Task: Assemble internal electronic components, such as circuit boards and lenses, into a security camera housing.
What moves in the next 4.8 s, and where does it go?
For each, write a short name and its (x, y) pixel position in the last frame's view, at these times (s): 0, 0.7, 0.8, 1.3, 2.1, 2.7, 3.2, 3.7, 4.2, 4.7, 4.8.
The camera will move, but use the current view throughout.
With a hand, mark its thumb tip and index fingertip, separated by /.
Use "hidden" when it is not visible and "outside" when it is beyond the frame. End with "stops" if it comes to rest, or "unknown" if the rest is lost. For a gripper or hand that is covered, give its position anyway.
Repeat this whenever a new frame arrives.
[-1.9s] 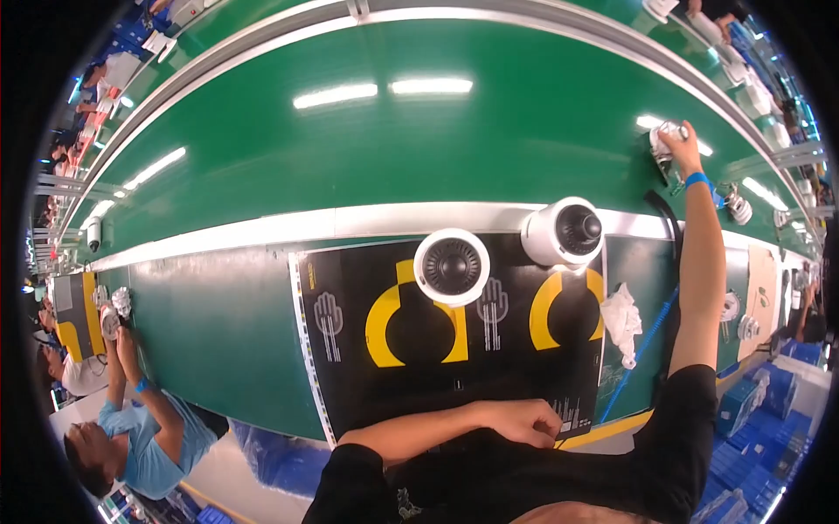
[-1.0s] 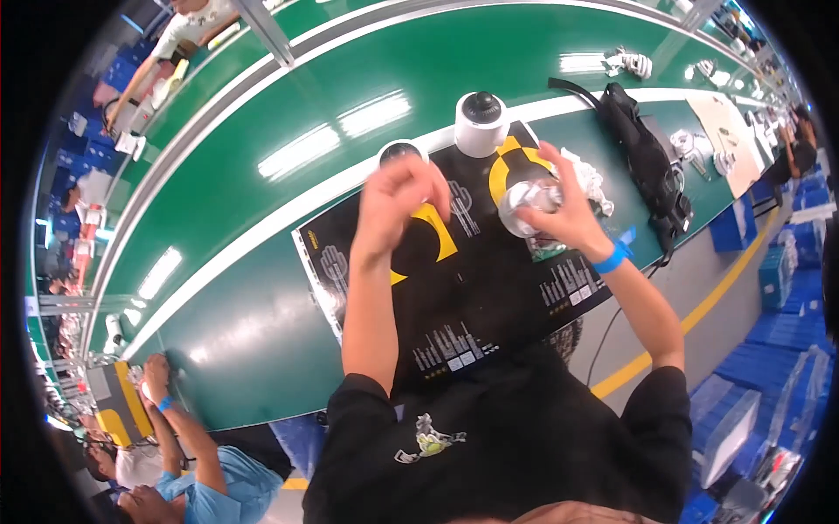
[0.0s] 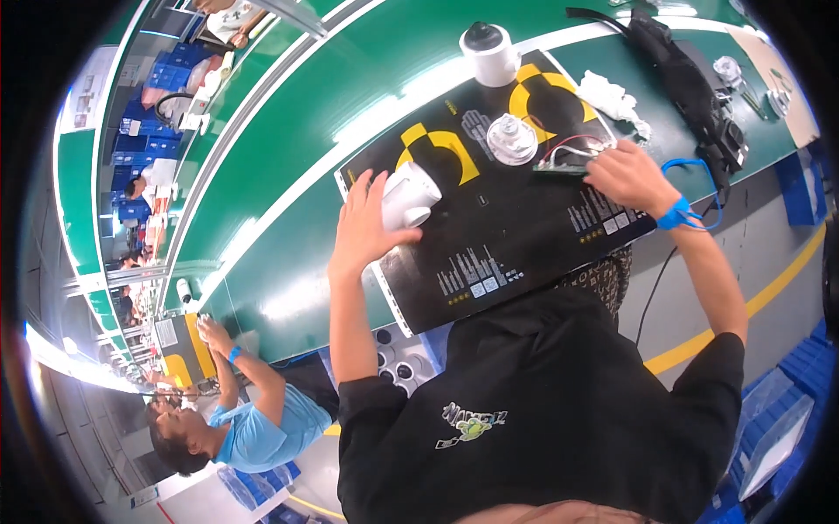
white cylindrical camera housing: (409, 196) (458, 182) (456, 181) (443, 175) (444, 172) (451, 173) (452, 173) (460, 174) stops
narrow green circuit board: (561, 169) (564, 138) (570, 143) (586, 107) (485, 148) (490, 148) (499, 150) (481, 154) (476, 157) stops
green circuit board with switches: hidden (533, 159) (533, 159) (533, 159) (512, 201) (518, 200) (524, 202) (508, 200) (505, 200) (525, 196) (527, 194)
left hand: (411, 239)/(385, 177) (470, 196)/(432, 159) (468, 192)/(430, 158) (468, 189)/(413, 154) (471, 200)/(416, 151) (471, 201)/(428, 152) (472, 200)/(429, 152) (475, 201)/(437, 154) stops
right hand: (592, 179)/(602, 174) (597, 167)/(607, 156) (588, 155)/(597, 144) (606, 128)/(610, 120) (513, 152)/(505, 146) (523, 155)/(516, 147) (531, 158)/(525, 149) (515, 157)/(513, 153) (508, 162)/(508, 157) (484, 157)/(489, 131) (474, 160)/(476, 138)

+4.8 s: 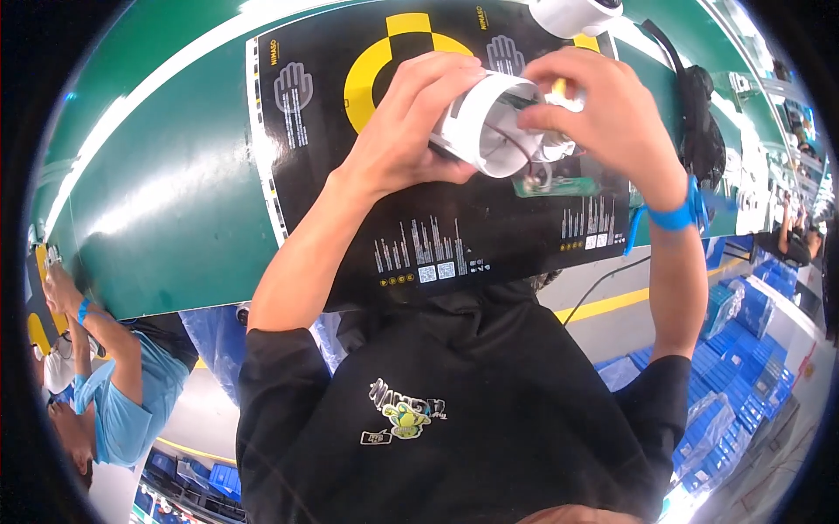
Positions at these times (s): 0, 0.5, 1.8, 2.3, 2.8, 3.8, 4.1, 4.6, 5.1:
white cylindrical camera housing: (488, 123) (490, 123) (453, 124) (450, 156) (450, 164) (466, 188) (463, 192) (458, 215) (414, 203)
white ribbed inner module with wires: (556, 141) (556, 141) (556, 141) (556, 141) (556, 141) (556, 141) (556, 141) (567, 273) (506, 327)
narrow green circuit board: (519, 102) (518, 101) (476, 111) (487, 146) (483, 152) hidden hidden hidden (360, 178)
green circuit board with switches: (556, 187) (568, 184) (559, 154) (500, 173) (493, 181) (484, 207) (470, 210) (437, 210) (427, 224)
left hand: (460, 150)/(481, 77) (466, 151)/(482, 76) (442, 174)/(452, 77) (432, 217)/(448, 99) (438, 210)/(445, 99) (452, 210)/(472, 141) (446, 215)/(470, 143) (443, 250)/(471, 159) (395, 299)/(393, 140)
right hand: (519, 112)/(534, 85) (526, 107)/(525, 99) (575, 185)/(593, 146) (543, 206)/(552, 156) (545, 214)/(550, 162) (532, 213)/(511, 140) (510, 206)/(496, 140) (471, 179)/(437, 128) (498, 194)/(478, 92)

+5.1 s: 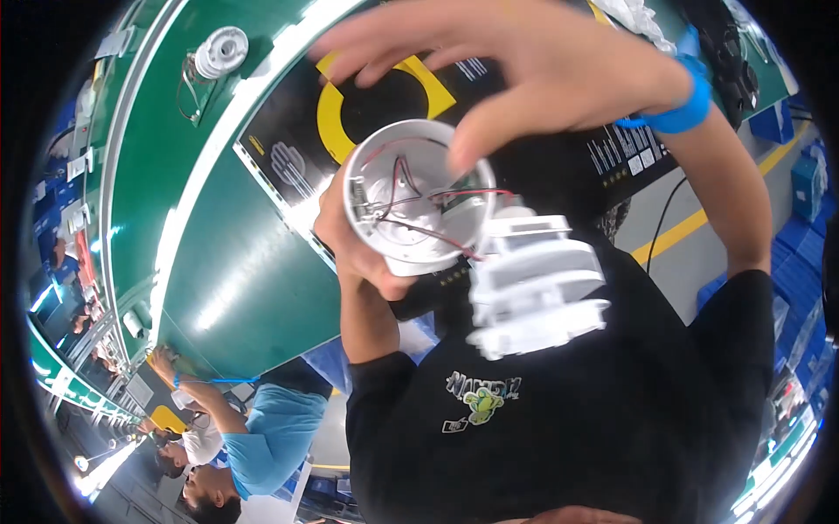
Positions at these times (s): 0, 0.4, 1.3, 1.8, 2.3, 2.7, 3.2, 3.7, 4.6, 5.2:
white cylindrical camera housing: (417, 196) (385, 173) (442, 185) (467, 137) (459, 131) (467, 128) (478, 111) (471, 118) (506, 124) (496, 131)
white ribbed inner module with wires: (535, 284) (547, 224) (453, 115) (524, 103) (489, 127) (509, 115) (522, 84) (513, 89) (622, 101) (596, 111)
narrow green circuit board: (359, 199) (337, 190) hidden hidden hidden hidden hidden hidden hidden hidden
green circuit board with switches: (461, 200) (428, 162) hidden hidden hidden hidden hidden hidden (485, 98) (477, 113)
left hand: (425, 288)/(381, 149) (400, 237)/(347, 144) (461, 220)/(378, 101) (447, 175)/(483, 55) (453, 194)/(381, 86) (451, 194)/(444, 75) (499, 156)/(451, 22) (483, 136)/(482, 42) (573, 216)/(495, 142) (554, 227)/(477, 175)
right hand: (459, 162)/(372, 94) (468, 307)/(542, 180) (477, 229)/(417, 96) (436, 189)/(441, 68) (432, 175)/(473, 76) (439, 172)/(482, 76) (445, 164)/(467, 54) (446, 152)/(476, 63) (477, 137)/(543, 98) (483, 140)/(528, 111)

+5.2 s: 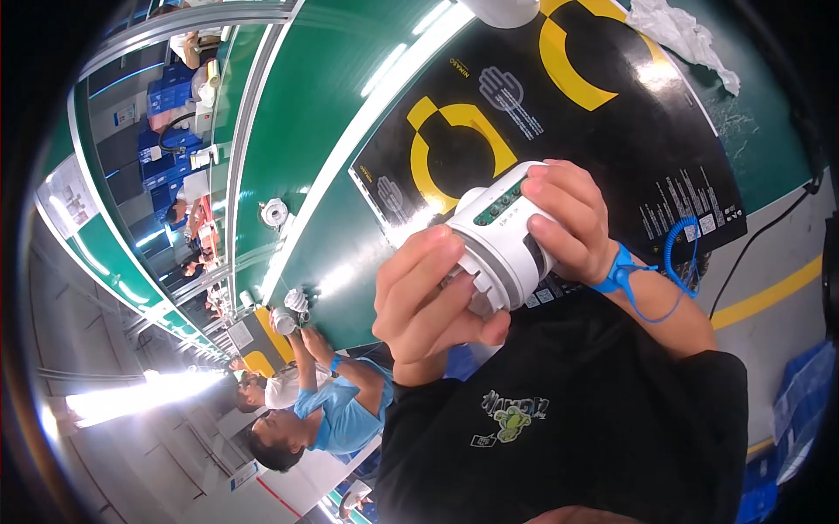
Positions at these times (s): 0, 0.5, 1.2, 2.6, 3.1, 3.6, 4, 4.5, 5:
white cylindrical camera housing: (514, 223) (524, 224) (513, 205) (512, 210) (519, 214) (505, 228) (514, 223) (498, 231) hidden
white ribbed inner module with wires: (482, 272) (497, 262) (468, 206) (464, 239) (455, 325) (432, 331) (396, 312) (402, 312) (409, 316)
green circuit board with switches: (498, 207) (498, 191) hidden hidden (515, 172) (521, 220) (523, 252) (514, 248) hidden
left hand: (518, 321)/(463, 277) (533, 288)/(477, 253) (484, 208)/(468, 155) (496, 249)/(458, 185) (496, 375)/(465, 340) (455, 383)/(428, 318) (369, 342)/(372, 269) (373, 338)/(380, 280) (371, 365)/(381, 292)
right hand: (516, 222)/(526, 216) (503, 239)/(522, 193) (509, 233)/(501, 165) (507, 233)/(491, 184) (509, 207)/(527, 181) (503, 245)/(492, 186) (509, 263)/(484, 182) (505, 259)/(475, 188) unknown

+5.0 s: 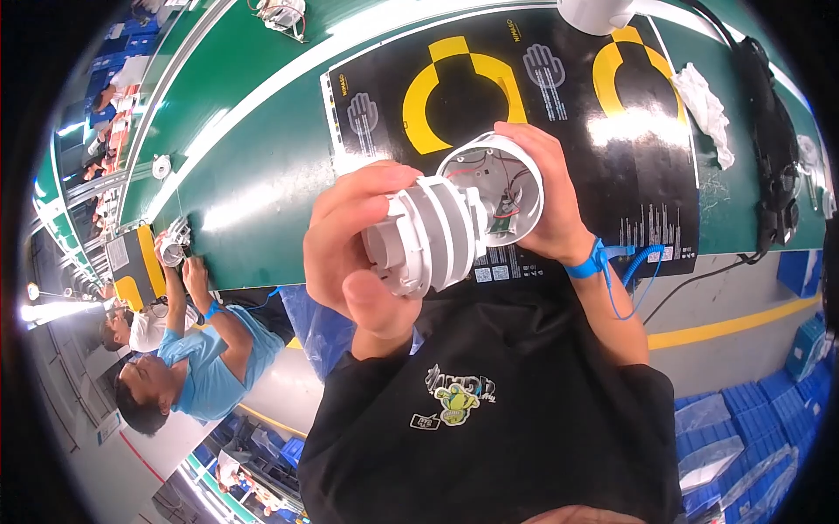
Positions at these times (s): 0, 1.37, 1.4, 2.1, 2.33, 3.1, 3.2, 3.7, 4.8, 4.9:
white cylindrical camera housing: hidden (521, 173) (522, 173) (525, 188) (546, 175) (548, 177) (547, 174) (537, 180) stops
white ribbed inner module with wires: (422, 237) (490, 164) (493, 166) (506, 226) (534, 204) (542, 211) (538, 206) (514, 206) (534, 212) (525, 205)
green circuit board with switches: hidden hidden hidden (538, 194) (564, 187) (565, 185) (565, 181) (549, 170) stops
left hand: (342, 300)/(378, 197) (522, 210)/(518, 109) (529, 219)/(520, 107) (528, 296)/(514, 154) (550, 269)/(545, 120) (582, 274)/(531, 153) (581, 263)/(527, 147) (559, 247)/(514, 143) (573, 269)/(537, 147) (565, 257)/(536, 148)

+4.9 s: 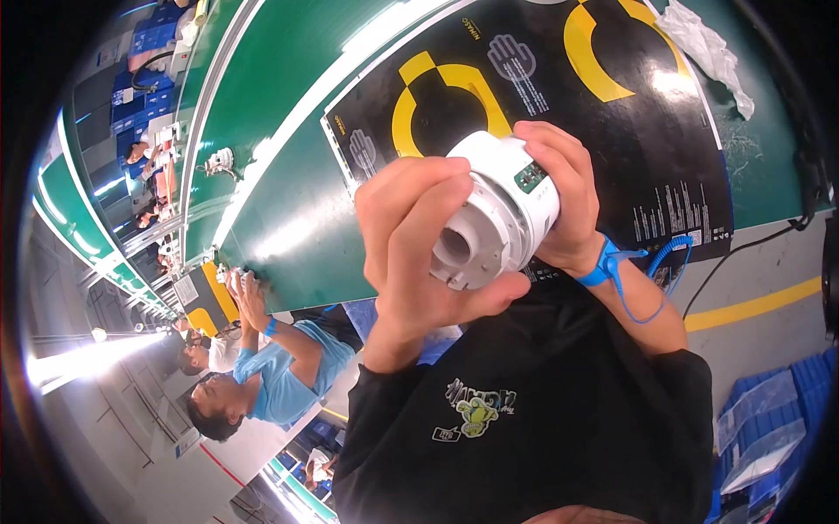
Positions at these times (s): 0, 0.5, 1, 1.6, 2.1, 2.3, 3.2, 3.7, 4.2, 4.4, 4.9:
white cylindrical camera housing: (514, 185) (511, 188) (508, 190) (510, 202) (515, 198) (521, 218) (531, 226) (529, 228) (523, 227) (517, 219) (498, 215)
white ribbed inner module with wires: (468, 238) (458, 213) (458, 206) (462, 249) (469, 179) (476, 196) (464, 224) (449, 239) (451, 246) (460, 252) (449, 262)
green circuit board with switches: (530, 177) (501, 155) (503, 166) (505, 180) hidden hidden hidden hidden hidden hidden (499, 194)
left hand: (531, 278)/(463, 179) (499, 242)/(446, 147) (496, 220)/(482, 162) (499, 271)/(467, 193) (498, 197)/(482, 117) (443, 194)/(505, 133) (468, 221)/(487, 167) (452, 270)/(480, 180) (468, 280)/(478, 192) (498, 297)/(481, 205) (499, 305)/(425, 216)
right hand: (485, 204)/(526, 142) (483, 222)/(497, 141) (487, 229)/(491, 144) (484, 233)/(497, 156) (481, 244)/(488, 147) (490, 269)/(487, 159) (493, 285)/(480, 172) (493, 283)/(478, 174) (491, 278)/(478, 175) (488, 262)/(483, 170) (483, 247)/(490, 168)

